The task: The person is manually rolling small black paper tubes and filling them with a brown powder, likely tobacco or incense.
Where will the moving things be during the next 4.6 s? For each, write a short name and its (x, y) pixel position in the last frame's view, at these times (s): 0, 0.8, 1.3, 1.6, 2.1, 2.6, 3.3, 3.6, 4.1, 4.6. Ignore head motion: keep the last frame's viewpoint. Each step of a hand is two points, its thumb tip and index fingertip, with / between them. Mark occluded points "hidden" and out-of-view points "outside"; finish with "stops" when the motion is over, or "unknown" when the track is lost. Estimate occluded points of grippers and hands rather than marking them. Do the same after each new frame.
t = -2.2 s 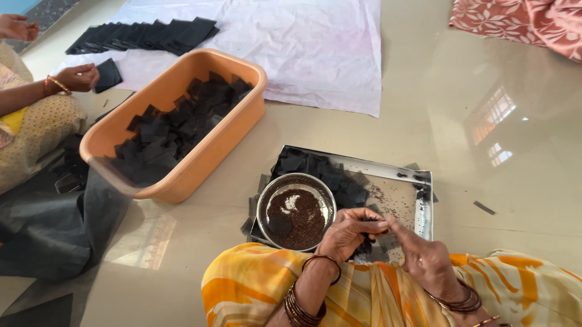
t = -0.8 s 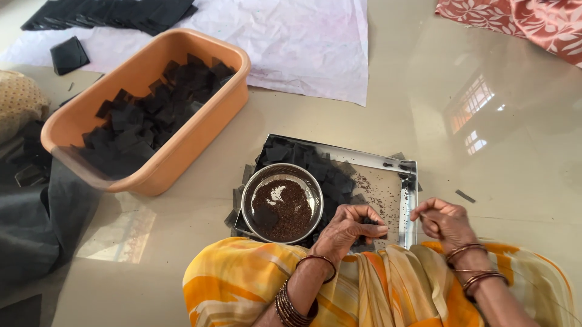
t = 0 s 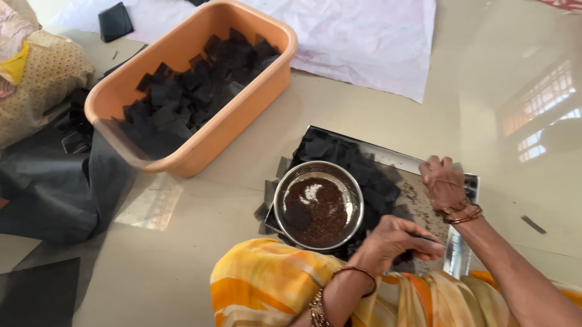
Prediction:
string of small black bundles: (403, 258) (394, 253) (393, 237) (395, 242) (386, 242) (400, 238) (385, 247) (388, 239) (384, 247) (378, 250)
small black rolled bundle: (438, 189) (419, 200) (430, 233) hidden hidden hidden hidden hidden hidden hidden
left hand: (435, 246)/(434, 242) (420, 235)/(416, 234) (417, 230)/(416, 225) (420, 231)/(417, 226) (410, 225)/(407, 228) (426, 240)/(424, 236) (412, 225)/(406, 228) (417, 230)/(411, 232) (413, 234)/(406, 235) (407, 225)/(402, 228)
right hand: (425, 175)/(424, 175) (427, 194)/(421, 191) (436, 226)/(433, 219) (428, 231)/(424, 225) (411, 236)/(416, 229) (435, 237)/(423, 238) (416, 238)/(423, 228) (423, 236)/(414, 237) (418, 250)/(415, 249) (448, 212)/(439, 215)

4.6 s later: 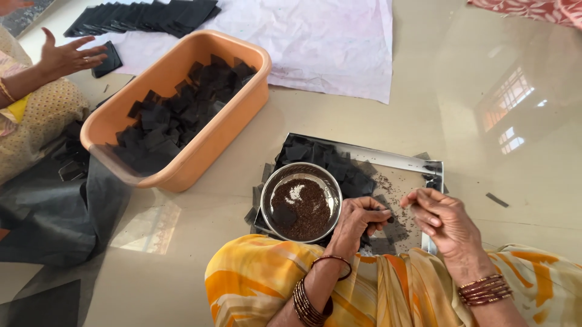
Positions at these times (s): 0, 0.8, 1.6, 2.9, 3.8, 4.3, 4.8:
string of small black bundles: (366, 236) (368, 237) (377, 244) (374, 240) (360, 239) (376, 238) (362, 230)
left hand: (389, 210)/(385, 213) (387, 210)/(385, 211) (404, 228)/(400, 227) (398, 228)/(394, 221) (382, 206)/(379, 203) (400, 227)/(396, 225) (385, 210)/(384, 213)
right hand: (422, 194)/(416, 197) (406, 234)/(394, 232) (433, 215)/(423, 214) (420, 241)/(396, 210) (478, 203)/(487, 197) (439, 219)/(432, 227) (486, 208)/(476, 203)

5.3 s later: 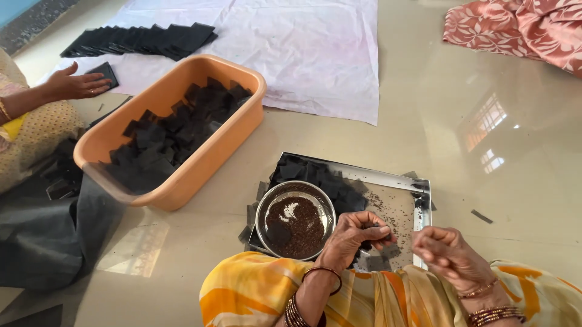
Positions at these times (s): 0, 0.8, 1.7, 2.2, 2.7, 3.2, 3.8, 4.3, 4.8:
string of small black bundles: (366, 246) (366, 253) (364, 252) (351, 249) (361, 247) (372, 260) (355, 254) (359, 257) (364, 256)
small black rolled bundle: (417, 194) (417, 194) (417, 194) (417, 194) (417, 194) (417, 194) hidden hidden (395, 203)
left hand: (386, 228)/(386, 229) (384, 240)/(381, 233) (382, 231)/(381, 230) (366, 214)/(364, 216) (379, 227)/(378, 228) (393, 245)/(391, 245) (374, 231)/(376, 234) (385, 239)/(381, 239) (386, 231)/(380, 232)
right hand: (424, 242)/(413, 243) (407, 255)/(388, 226) (410, 242)/(404, 227) (417, 268)/(407, 265) (466, 202)/(460, 201) (416, 224)/(410, 232) (402, 192)/(401, 192) (402, 206)/(398, 208) (403, 205)/(401, 202)

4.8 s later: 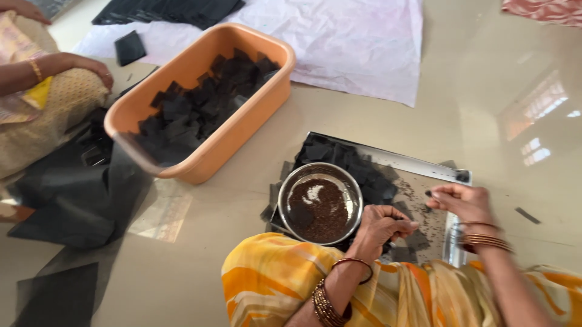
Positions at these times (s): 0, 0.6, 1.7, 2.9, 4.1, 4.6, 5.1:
small black rolled bundle: (428, 193) (432, 244) (414, 226) hidden hidden hidden hidden
left hand: (415, 222)/(407, 223) (426, 237)/(424, 232) (415, 223)/(410, 223) (416, 224)/(410, 225) (409, 214)/(404, 216) (425, 241)/(422, 239) (423, 240)/(417, 238)
right hand: (435, 195)/(433, 192) (442, 241)/(434, 233) (417, 233)/(420, 225) (416, 234)/(419, 228) (454, 205)/(440, 206) (444, 226)/(433, 226) (447, 222)/(434, 221)

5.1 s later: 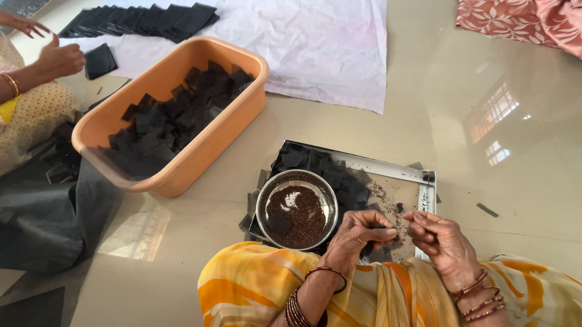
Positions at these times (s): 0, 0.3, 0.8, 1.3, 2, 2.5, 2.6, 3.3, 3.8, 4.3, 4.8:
string of small black bundles: (367, 248) (355, 248) (358, 246) (363, 247) (365, 244) (362, 245) (360, 246) (355, 241) (358, 240) (357, 244) (350, 246)
left hand: (396, 233)/(391, 232) (379, 223)/(376, 223) (384, 226)/(379, 223) (388, 236)/(385, 226) (379, 225)/(381, 219) (378, 224)/(383, 213) (378, 225)/(382, 218) (368, 209)/(366, 207) (372, 213)/(370, 210) (380, 226)/(379, 226) (369, 212)/(369, 213)
right hand: (418, 215)/(407, 216) (454, 218)/(439, 218) (405, 252)/(383, 210) (414, 251)/(385, 214) (404, 257)/(380, 232) (394, 254)/(377, 226) (395, 256)/(377, 228) (415, 238)/(399, 230) (445, 209)/(443, 206) (478, 215)/(473, 213) (490, 217)/(472, 222)

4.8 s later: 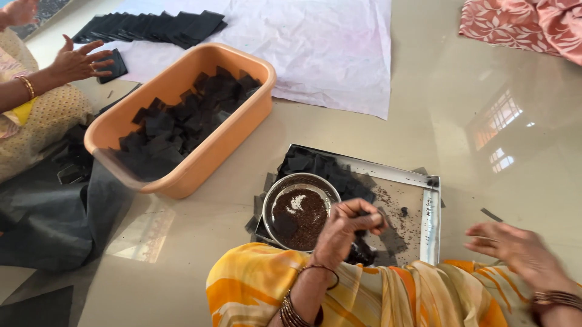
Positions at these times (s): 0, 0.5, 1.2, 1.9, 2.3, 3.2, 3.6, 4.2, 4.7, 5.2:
small black rolled bundle: (404, 212) (404, 212) (404, 212) (404, 212) (404, 212) (404, 212) (404, 212) (402, 205) (401, 199) hidden
left hand: (380, 215)/(379, 216) (383, 227)/(382, 228) (386, 227)/(384, 225) (383, 224)/(386, 219) (379, 216)/(376, 214) (390, 236)/(385, 236) (380, 230)/(376, 228) (389, 227)/(388, 225) (380, 217)/(377, 215) (381, 215)/(379, 210)
right hand: (498, 223)/(481, 227) (406, 243)/(397, 228) (413, 241)/(391, 210) (418, 254)/(390, 232) (443, 230)/(433, 212) (437, 223)/(430, 227) (473, 224)/(459, 226) (402, 211)/(400, 210) (410, 203)/(408, 198) (395, 217)/(394, 212)

